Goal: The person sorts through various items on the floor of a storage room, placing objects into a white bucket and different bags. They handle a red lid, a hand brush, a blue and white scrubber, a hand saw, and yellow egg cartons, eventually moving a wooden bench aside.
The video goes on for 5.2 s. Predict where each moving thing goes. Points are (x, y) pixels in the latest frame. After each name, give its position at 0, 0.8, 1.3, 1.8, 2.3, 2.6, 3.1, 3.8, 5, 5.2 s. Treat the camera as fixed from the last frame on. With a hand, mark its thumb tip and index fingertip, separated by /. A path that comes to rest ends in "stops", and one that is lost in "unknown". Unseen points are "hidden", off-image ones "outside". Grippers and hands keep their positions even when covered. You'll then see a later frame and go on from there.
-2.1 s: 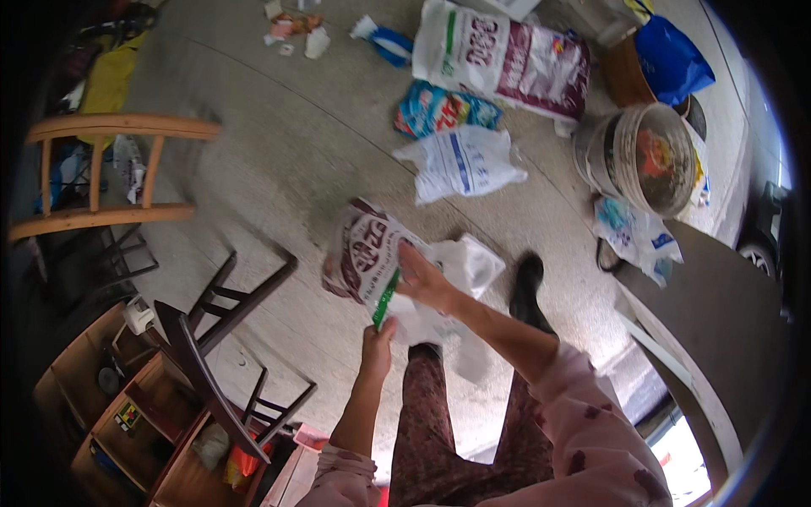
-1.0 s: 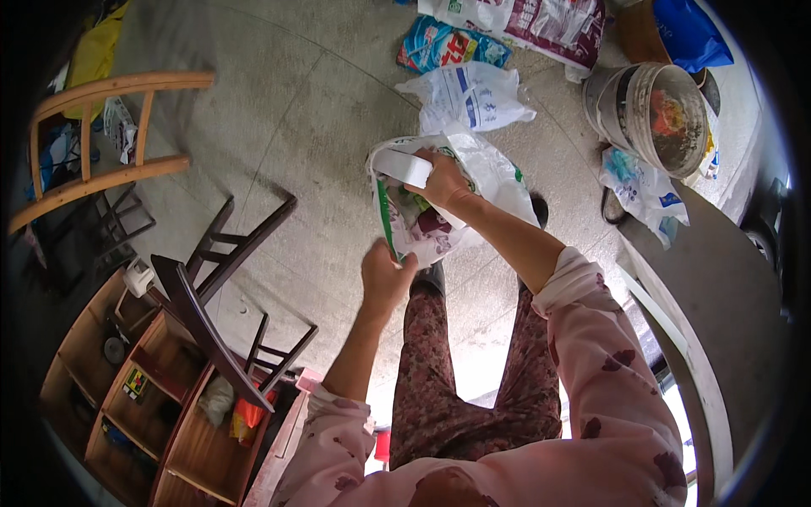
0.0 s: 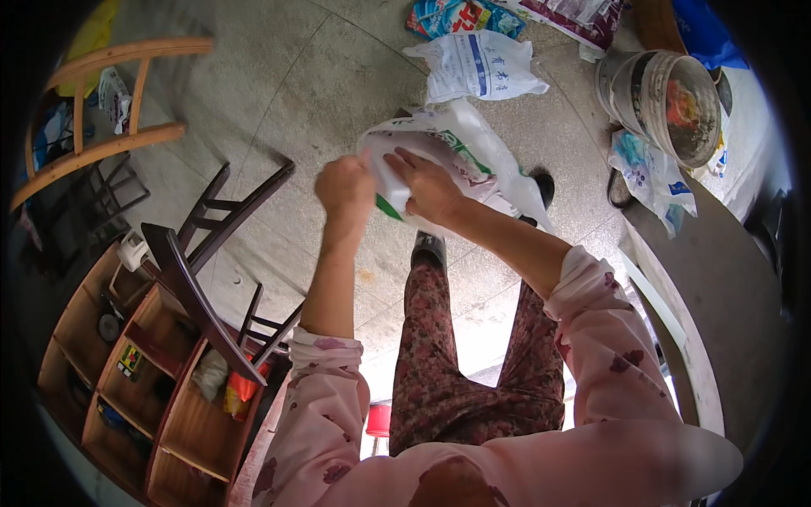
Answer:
torn white and maroon rice bag: (437, 165) (431, 165) (376, 166) (362, 155) (386, 166) (440, 176) (479, 139) (466, 135) (466, 128) (472, 136)
large white foam slab: (496, 157) (496, 157) (470, 174) (459, 180) (485, 195) (572, 203) (529, 199) (484, 193) (453, 189) (449, 179)
left hand: (370, 155)/(358, 174) (382, 206)/(377, 205) (325, 194)/(317, 202) (315, 174)/(301, 177) (339, 196)/(351, 177) (399, 212)/(404, 181) (428, 199)/(438, 169) (406, 186)/(413, 155) (425, 154)/(425, 155) (427, 154)/(428, 155)
right hand: (406, 196)/(392, 159) (387, 200)/(385, 191) (486, 135)/(473, 138) (485, 177)/(493, 162) (507, 196)/(513, 185) (596, 219)/(597, 212) (591, 239)/(605, 214) (523, 201)/(522, 185) (456, 204)/(438, 188) (457, 205)/(447, 198)

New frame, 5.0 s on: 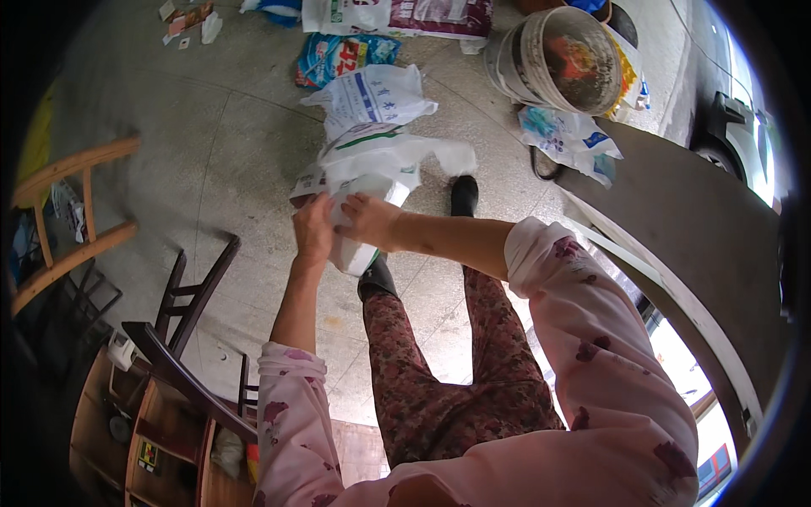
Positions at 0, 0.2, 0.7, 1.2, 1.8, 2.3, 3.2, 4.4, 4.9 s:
torn white and maroon rice bag: (355, 165) (359, 171) (347, 182) (345, 177) (348, 183) (357, 186) (528, 209) (648, 229) (648, 229)
large white foam slab: (365, 222) (359, 214) hidden hidden hidden (400, 190) (521, 257) hidden hidden
left hand: (327, 201)/(328, 201) (329, 200)/(330, 200) (338, 207)/(337, 210) (331, 202)/(329, 202) (373, 249)/(372, 265) (392, 252)/(392, 273) (501, 273)/(491, 290) (529, 221)/(525, 232) (552, 184)/(546, 185)
right hand: (369, 235)/(348, 226) (371, 235)/(361, 231) (365, 230)/(359, 229) (347, 219)/(346, 217) (376, 235)/(374, 234) (372, 212)/(370, 204) (549, 271)/(574, 272) (583, 207)/(590, 203) (563, 172)/(562, 171)

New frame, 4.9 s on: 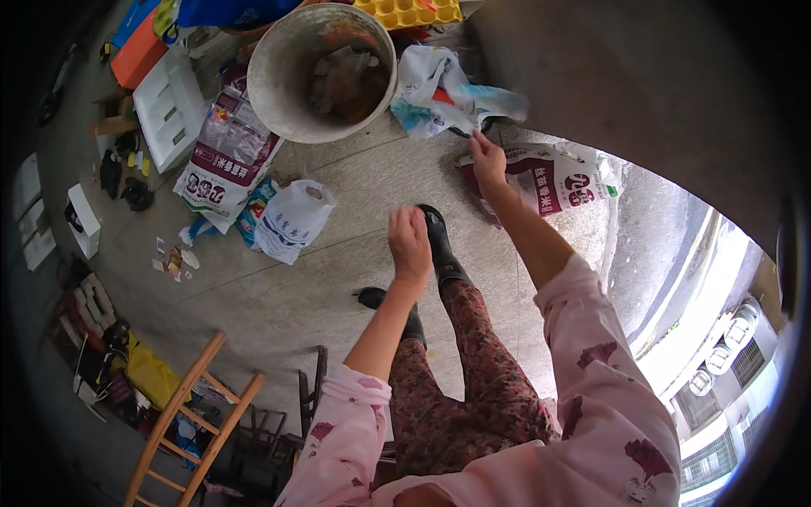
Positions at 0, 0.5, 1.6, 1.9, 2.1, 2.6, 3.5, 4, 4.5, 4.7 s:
white and blue diaper bag with trash: (446, 95) (469, 95) (447, 118) (444, 134) (452, 138) (459, 154) (500, 195) (501, 199) (466, 215) (466, 215)
left hand: (420, 213)/(419, 217) (454, 139)/(438, 118) (413, 150)/(396, 103) (409, 161)/(387, 115) (408, 165)/(386, 118) (426, 189)/(408, 140) (494, 261)/(515, 237) (456, 256)/(483, 247) (343, 281)/(347, 268) (307, 284)/(308, 273)
right hand: (470, 140)/(474, 132) (468, 172)/(468, 158) (495, 136)/(491, 127) (501, 156)/(498, 148) (504, 178)/(499, 168) (519, 217)/(514, 212) (539, 276)/(534, 271) (554, 247)/(557, 223) (436, 233)/(436, 209) (384, 160)/(404, 130)

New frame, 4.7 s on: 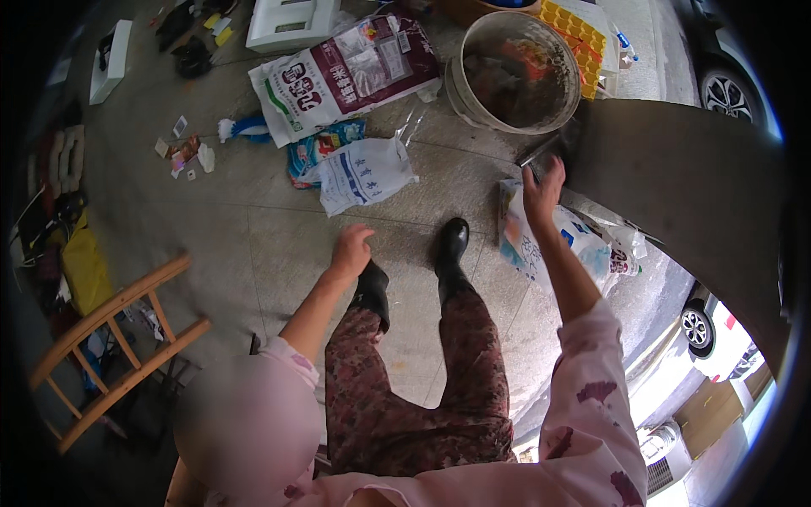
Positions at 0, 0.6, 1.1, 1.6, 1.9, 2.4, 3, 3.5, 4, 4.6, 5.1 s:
dirty white bucket: (513, 74) (500, 96) (441, 111) (470, 116) (488, 125) (468, 148) (471, 147) (461, 150) (461, 150) (457, 151) (455, 157)
bunch of plastic and paper scraps: (470, 80) (470, 80) (470, 80) (470, 80) (470, 80) (472, 82) (482, 97) (484, 79) (499, 69) (498, 92) (491, 110)
flattened small green and white box: hidden hidden hidden hidden hidden hidden hidden hidden hidden (485, 84) (481, 105)
left hand: (363, 243)/(370, 232) (400, 185)/(412, 173) (368, 151)/(361, 140) (405, 108)/(398, 86) (428, 105)/(426, 84) (413, 121)/(416, 102) (424, 110)/(426, 92) (421, 106)/(423, 90) (420, 102)/(420, 86) (420, 98)/(424, 82) (424, 101)/(428, 85)
right hand: (526, 168)/(553, 156) (489, 160)/(481, 147) (458, 182)/(460, 176) (470, 193)/(474, 177) (464, 101)/(471, 77) (476, 55)/(478, 43) (479, 115)/(481, 103) (484, 75)/(488, 65) (503, 69)/(509, 64) (498, 91)/(502, 87) (499, 121)/(502, 115)

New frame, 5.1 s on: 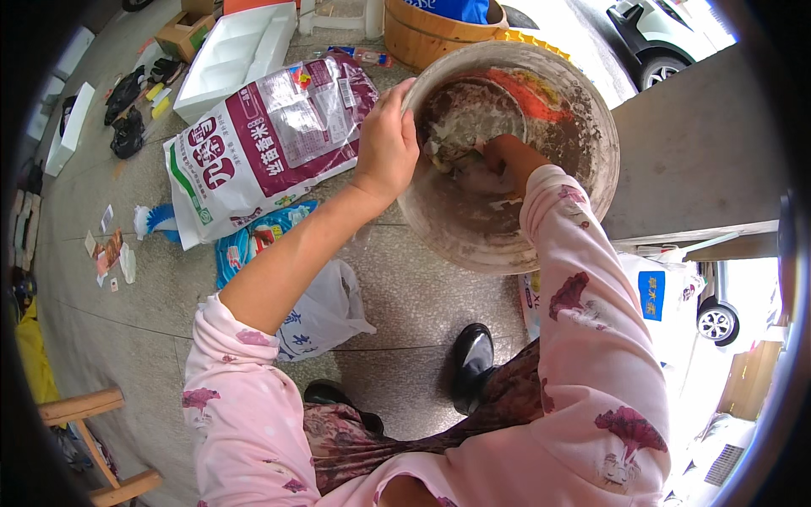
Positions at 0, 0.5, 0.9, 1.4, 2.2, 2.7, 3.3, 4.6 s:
dirty white bucket: (507, 155) (481, 161) (469, 114) (434, 123) (420, 140) (420, 140) (420, 140) (459, 93)
bunch of plastic and paper scraps: (475, 171) (461, 162) (481, 92) (554, 1) (348, 0) outside hidden hidden
white and maroon rice bag: (269, 143) (269, 143) (269, 143) (269, 143) (256, 154) (198, 100) (197, 176) (243, 168)
flattened small green and white box: (466, 160) (452, 134) (457, 55) outside outside hidden hidden (477, 216)
left hand: (407, 111)/(411, 83) (398, 107)/(400, 80) (396, 85)/(394, 75) (437, 65)/(405, 64) (196, 172)/(171, 175) (142, 61)/(145, 47) (149, 31)/(154, 25) (196, 111)/(199, 106)
right hand: (494, 174)/(494, 167) (476, 159)/(474, 150) (491, 86)/(494, 63) outside outside unknown

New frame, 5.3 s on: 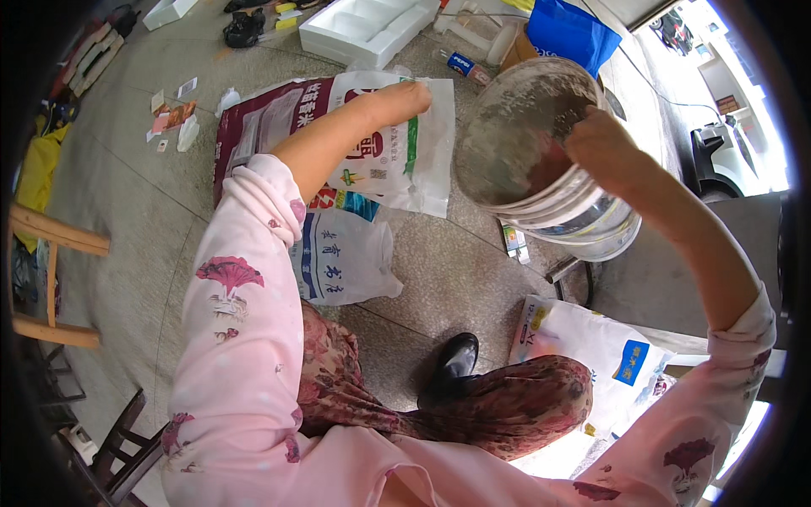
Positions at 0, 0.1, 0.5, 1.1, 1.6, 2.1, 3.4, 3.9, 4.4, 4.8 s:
dirty white bucket: (545, 158) (541, 148) (492, 105) (401, 47) (420, 34) (425, 36) (562, 136) (567, 161) stops
white and maroon rice bag: (348, 142) (354, 143) (328, 154) (321, 159) (344, 165) (332, 171) (345, 148) (233, 68) (142, 117) (220, 178)
flattened small green and white box: (513, 242) (513, 242) (513, 242) (513, 242) (513, 242) (513, 242) (513, 242) (513, 242) (513, 242) (530, 229)
left hand: (411, 104)/(420, 101) (431, 107)/(446, 103) (439, 98)/(449, 97) (439, 67)/(441, 65) (441, 50)/(444, 46) (428, 67)/(430, 61) (336, 38)/(352, 33) (139, 4)/outside unknown
right hand: (588, 156)/(584, 158) (562, 155)/(553, 147) (512, 146)/(486, 151) (465, 90)/(447, 106) (469, 95)/(439, 92) (485, 87)/(460, 95) (612, 170)/(612, 170) (619, 186)/(625, 166) (514, 241)/(533, 228) (527, 240)/(552, 221)

